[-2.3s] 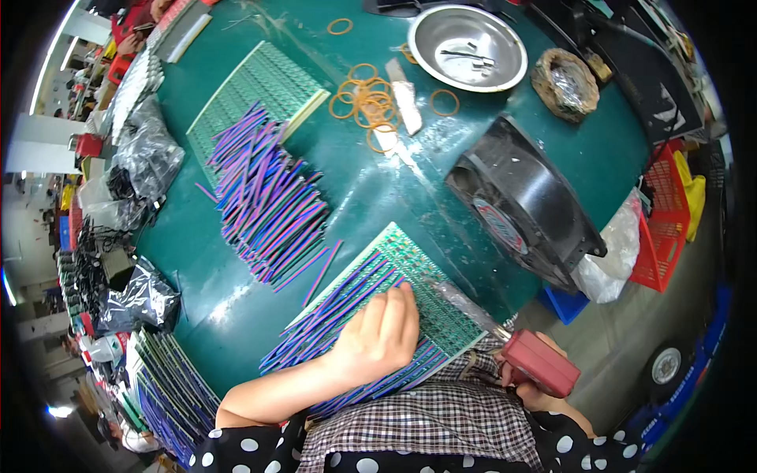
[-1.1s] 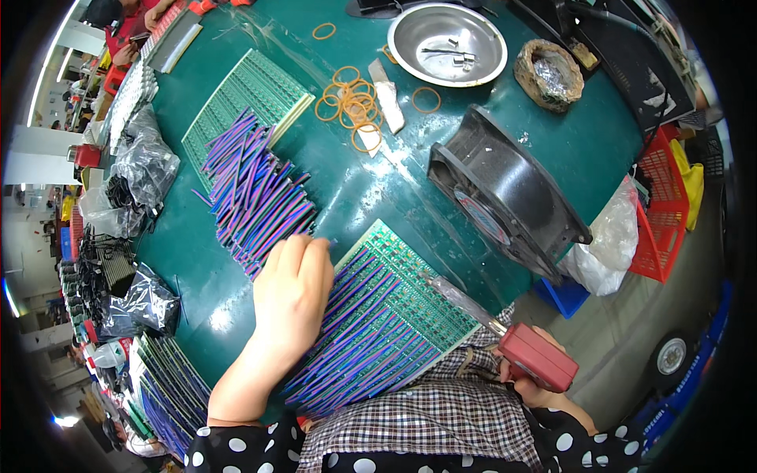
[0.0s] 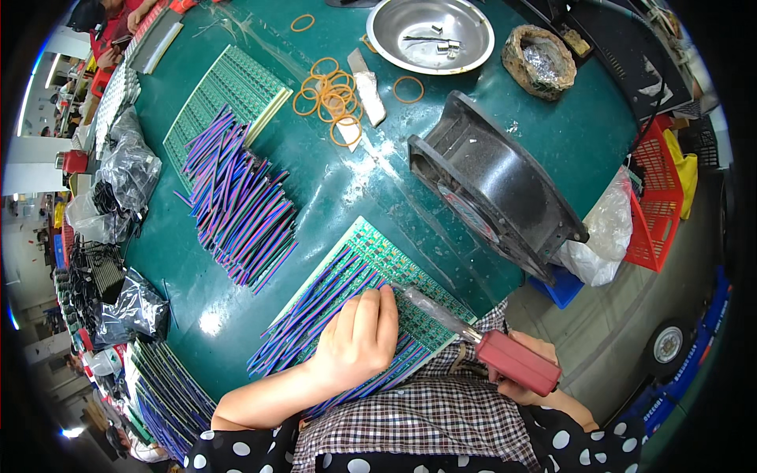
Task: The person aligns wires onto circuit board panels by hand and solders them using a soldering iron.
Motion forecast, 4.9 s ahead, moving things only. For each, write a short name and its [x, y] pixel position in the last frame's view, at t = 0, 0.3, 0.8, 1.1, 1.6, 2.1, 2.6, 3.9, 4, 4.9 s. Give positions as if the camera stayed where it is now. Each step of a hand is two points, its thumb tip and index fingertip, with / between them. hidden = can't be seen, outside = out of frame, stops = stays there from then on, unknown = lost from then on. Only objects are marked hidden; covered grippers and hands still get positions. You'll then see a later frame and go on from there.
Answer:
red soldering gun: [502, 352] [508, 353] [502, 351] [503, 351] [509, 350] [506, 352] [511, 355] [535, 373] [556, 383] [619, 343]
left hand: [378, 308]/[381, 288] [376, 308]/[383, 285] [377, 313]/[385, 287] [376, 316]/[385, 288] [377, 316]/[386, 288] [380, 311]/[383, 289] [381, 311]/[384, 292] [386, 310]/[387, 283] [382, 312]/[386, 284] [291, 259]/[289, 258]
right hand: [489, 391]/[496, 345] [499, 399]/[506, 334] [492, 392]/[498, 346] [491, 391]/[494, 347] [506, 391]/[498, 345] [496, 392]/[500, 349] [495, 400]/[504, 348] [521, 409]/[508, 369] [529, 416]/[521, 377] [592, 387]/[597, 329]

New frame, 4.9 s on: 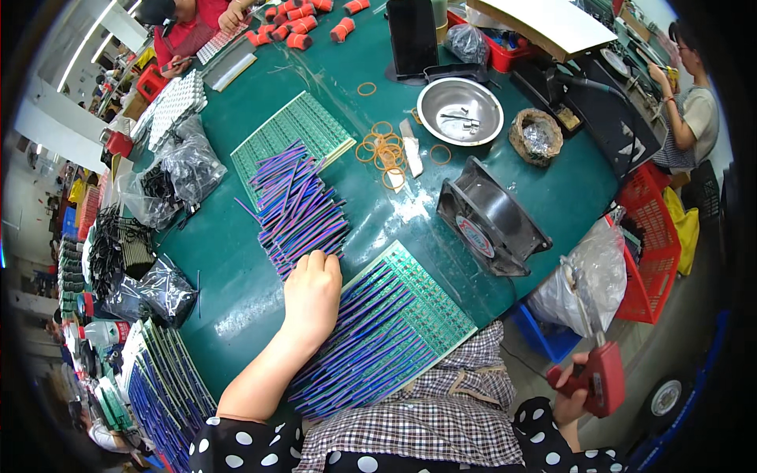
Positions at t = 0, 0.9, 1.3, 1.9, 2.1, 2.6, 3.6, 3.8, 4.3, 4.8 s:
red soldering gun: [603, 362] [525, 378] [510, 374] [500, 373] [499, 378] [500, 375] [506, 366] stops
left hand: [331, 271]/[330, 269] [408, 318]/[416, 303] [400, 324]/[409, 305] stops
right hand: [579, 399]/[583, 354] [503, 411]/[522, 362] [489, 408]/[507, 358] [475, 407]/[500, 359] [478, 412]/[499, 363] [477, 410]/[500, 362] [503, 395]/[496, 373] [476, 408]/[495, 362] [481, 408]/[498, 356] [492, 406]/[505, 353]

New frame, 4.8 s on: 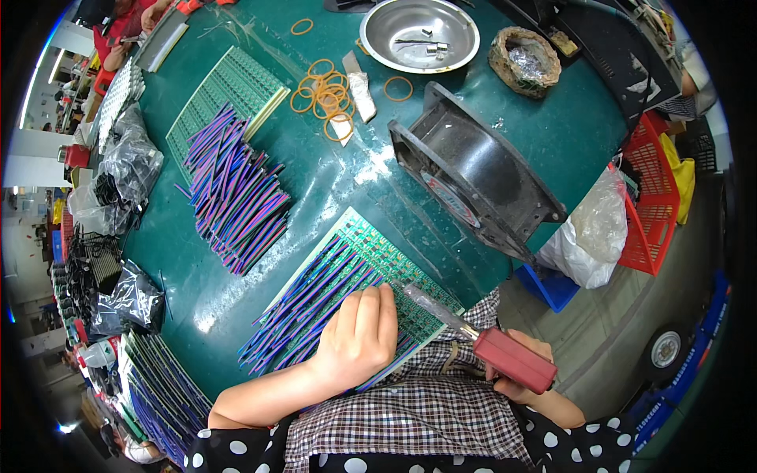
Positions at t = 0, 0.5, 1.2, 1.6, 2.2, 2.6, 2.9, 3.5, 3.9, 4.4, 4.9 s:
red soldering gun: [498, 350] [511, 347] [516, 338] [516, 338] [518, 342] [506, 355] [502, 354] [500, 360] [502, 360] [523, 349] [522, 344]
multicolored ribbon wire: hidden hidden hidden [278, 252] [319, 284] [350, 307] [350, 307] [351, 307] [352, 308] hidden hidden
left hand: [378, 307]/[379, 287] [377, 312]/[383, 286] [277, 244]/[276, 237] [288, 247]/[288, 235] [377, 318]/[387, 296] [383, 311]/[385, 292] [383, 310]/[383, 292] [382, 309]/[386, 293] [382, 307]/[389, 291] [382, 311]/[390, 290] [278, 237]/[275, 234]
right hand: [487, 394]/[501, 329] [492, 390]/[503, 331] [502, 383]/[520, 313] [500, 384]/[519, 314] [500, 385]/[521, 321] [496, 401]/[497, 349] [490, 393]/[493, 353] [493, 399]/[498, 345] [486, 405]/[502, 343] [516, 389]/[507, 342] [513, 387]/[514, 327]

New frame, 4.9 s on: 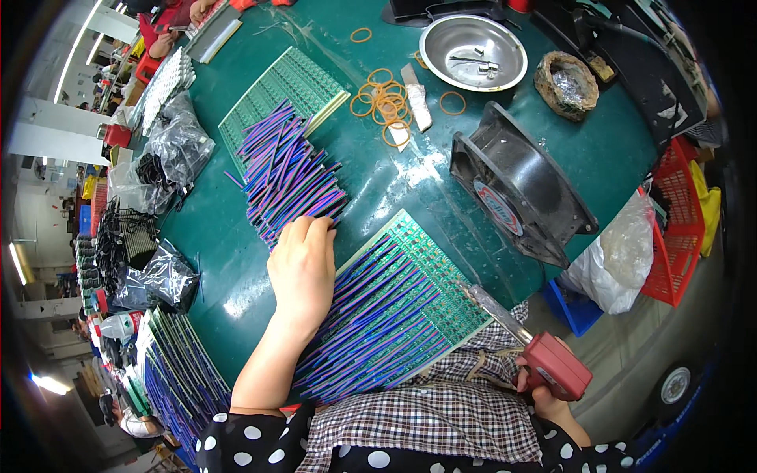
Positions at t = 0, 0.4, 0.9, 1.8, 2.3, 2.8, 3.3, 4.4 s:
red soldering gun: [545, 355] [546, 357] [544, 366] [524, 373] [523, 374] [539, 367] [544, 360] [546, 365]
multicolored ribbon wire: hidden [323, 244] [393, 309] [397, 312] [398, 314] hidden hidden hidden
left hand: [328, 232]/[325, 228] [332, 239]/[330, 232] [421, 317]/[430, 299] [425, 315]/[435, 298] [426, 315]/[434, 299] [425, 316]/[432, 298] [326, 243]/[325, 232] [429, 331]/[447, 307]
right hand: [533, 395]/[538, 339] [532, 398]/[550, 333] [525, 403]/[549, 345] [511, 402]/[515, 374] [505, 407]/[529, 351] [506, 413]/[528, 358] [533, 397]/[537, 349] [532, 402]/[554, 344]

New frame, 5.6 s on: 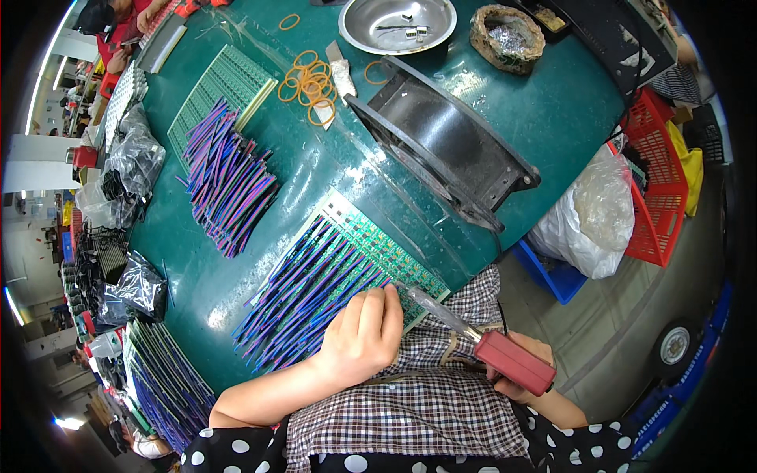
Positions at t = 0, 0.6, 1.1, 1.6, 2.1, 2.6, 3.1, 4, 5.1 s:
red soldering gun: [498, 352] [504, 354] [527, 343] [522, 339] [522, 339] [523, 340] [517, 354] [504, 356] [507, 359]
multicolored ribbon wire: hidden hidden hidden [264, 196] [238, 208] [283, 210] [359, 305] stops
left hand: [382, 304]/[389, 287] [384, 303]/[392, 287] [392, 317]/[397, 286] [264, 196]/[256, 183] [253, 192]/[255, 187] [282, 220]/[284, 212] [389, 314]/[398, 294] stops
right hand: [490, 388]/[496, 340] [485, 398]/[499, 337] [508, 388]/[510, 329] [515, 379]/[506, 337] [515, 382]/[512, 325] [513, 382]/[525, 317] [501, 395]/[512, 336] [490, 392]/[497, 356] [489, 398]/[504, 342]

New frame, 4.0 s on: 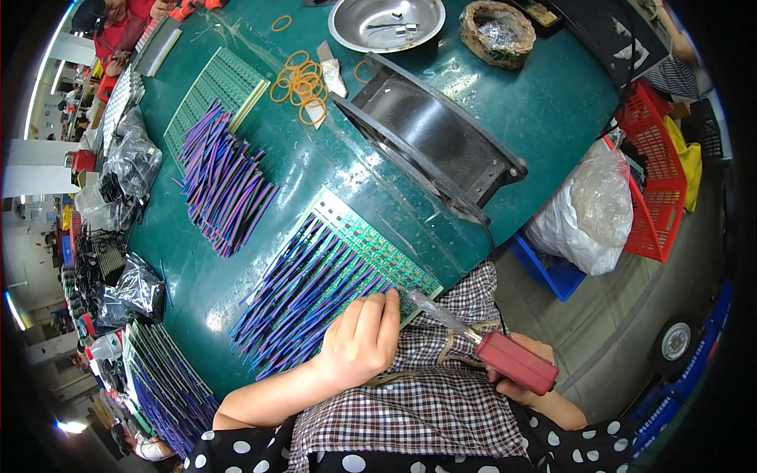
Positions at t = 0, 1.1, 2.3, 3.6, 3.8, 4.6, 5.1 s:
red soldering gun: [500, 354] [504, 357] [524, 342] [503, 362] [514, 359] [513, 359] [503, 361]
multicolored ribbon wire: hidden hidden [260, 210] [363, 311] stops
left hand: [382, 308]/[389, 290] [385, 313]/[394, 291] [269, 194]/[270, 192] [389, 314]/[399, 295] unknown
right hand: [487, 390]/[494, 354] [486, 396]/[501, 339] [515, 384]/[522, 319] [486, 397]/[505, 345] [498, 398]/[505, 349] [501, 397]/[511, 342] [492, 394]/[494, 351]

